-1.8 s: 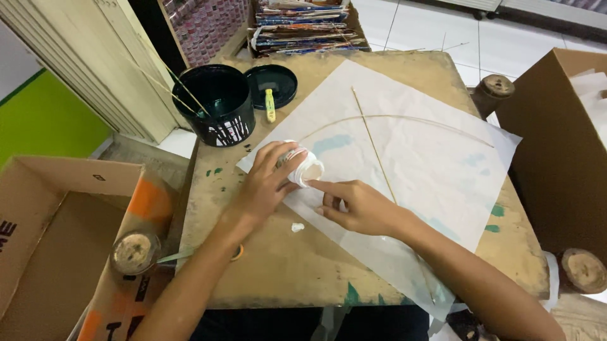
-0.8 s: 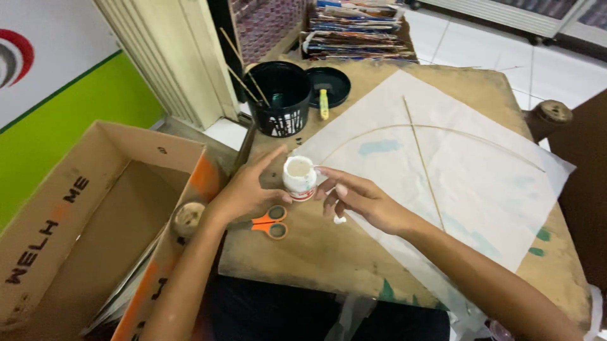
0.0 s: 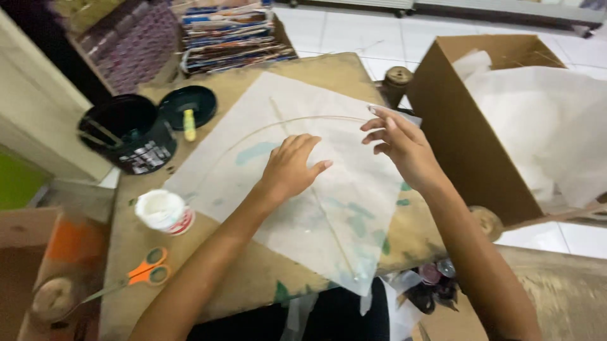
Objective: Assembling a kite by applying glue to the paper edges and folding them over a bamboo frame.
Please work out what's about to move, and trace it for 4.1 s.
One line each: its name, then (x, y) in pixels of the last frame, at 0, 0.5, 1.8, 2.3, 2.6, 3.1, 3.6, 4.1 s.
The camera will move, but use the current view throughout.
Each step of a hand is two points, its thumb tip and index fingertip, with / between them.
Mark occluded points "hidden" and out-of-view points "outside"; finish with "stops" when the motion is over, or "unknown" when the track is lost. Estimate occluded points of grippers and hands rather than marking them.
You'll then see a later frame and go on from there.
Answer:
left hand: (327, 163)/(320, 141) (359, 175)/(343, 142) (372, 154)/(377, 141) (371, 150)/(373, 146) (371, 146)/(372, 145) (371, 142)/(371, 142) stops
right hand: (392, 121)/(374, 107) (416, 119)/(400, 109) (432, 135)/(409, 146) (428, 138)/(408, 147) (424, 137)/(405, 149) (421, 133)/(400, 155) (420, 138)/(405, 160) (428, 135)/(409, 159)

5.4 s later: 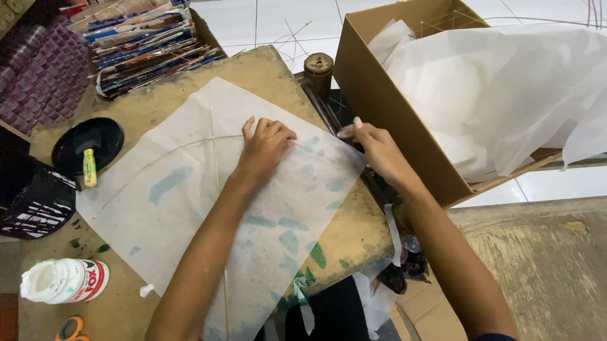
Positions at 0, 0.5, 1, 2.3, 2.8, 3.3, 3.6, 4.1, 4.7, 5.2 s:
left hand: (292, 143)/(295, 140) (297, 167)/(305, 156) (298, 166)/(303, 157) (310, 167)/(306, 154) (306, 164)/(304, 155) (310, 162)/(305, 152) (304, 156)/(302, 135) (242, 164)/(239, 147) (142, 209)/(139, 195) (137, 223)/(141, 207)
right hand: (355, 119)/(340, 134) (342, 165)/(321, 133) (339, 174)/(328, 143) (334, 178)/(329, 141) (343, 161)/(335, 130) (336, 163)/(332, 133) (337, 162)/(330, 132) (336, 150)/(332, 119) (159, 219)/(149, 180) (156, 253)/(141, 203)

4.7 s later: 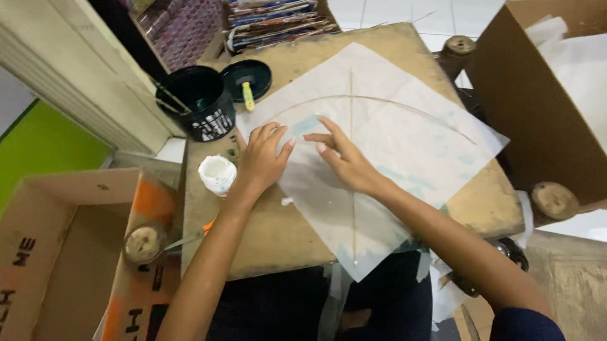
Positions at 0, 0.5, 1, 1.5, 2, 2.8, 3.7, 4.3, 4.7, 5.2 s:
white paper kite with bamboo frame: (358, 152) (359, 150) (377, 153) (372, 155) (372, 159) (375, 153) (370, 148) (383, 137) stops
left hand: (293, 141)/(286, 130) (278, 154)/(281, 142) (288, 163)/(284, 140) (282, 170)/(272, 143) (278, 168)/(267, 142) (296, 155)/(289, 133) (286, 157)/(287, 142) (276, 161)/(282, 149) (283, 171)/(284, 169) (278, 181)/(283, 178)
right hand: (321, 148)/(318, 114) (307, 177)/(303, 132) (340, 194)/(326, 148) (332, 223)/(327, 161) (351, 204)/(330, 163) (379, 177)/(371, 136) (377, 157)/(365, 127) (391, 148)/(375, 125) (332, 164)/(323, 156) (314, 141)/(302, 172)

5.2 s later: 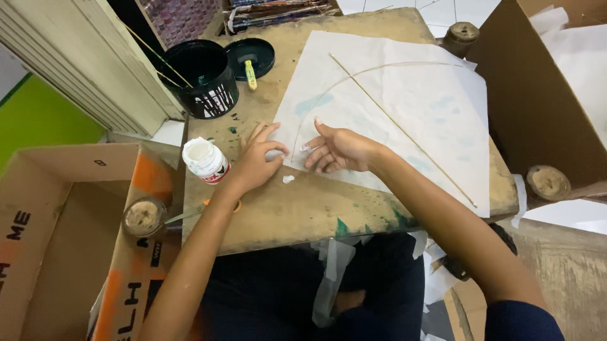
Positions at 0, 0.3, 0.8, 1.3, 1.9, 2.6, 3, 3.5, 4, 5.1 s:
left hand: (282, 158)/(286, 155) (282, 162)/(291, 157) (293, 161)/(288, 160) (292, 156)/(287, 158) (287, 155)/(283, 153) (286, 156)/(282, 140) (287, 155)/(284, 137) (288, 157)/(280, 134) (287, 154)/(281, 136) (289, 169)/(289, 154)
right hand: (320, 117)/(306, 150) (322, 115)/(304, 150) (326, 114)/(306, 142) (325, 113)/(309, 146) (307, 113)/(290, 150) (301, 109)/(285, 152) (300, 111)/(285, 154) (301, 113)/(285, 152) (302, 114)/(287, 152) (308, 113)/(306, 103)

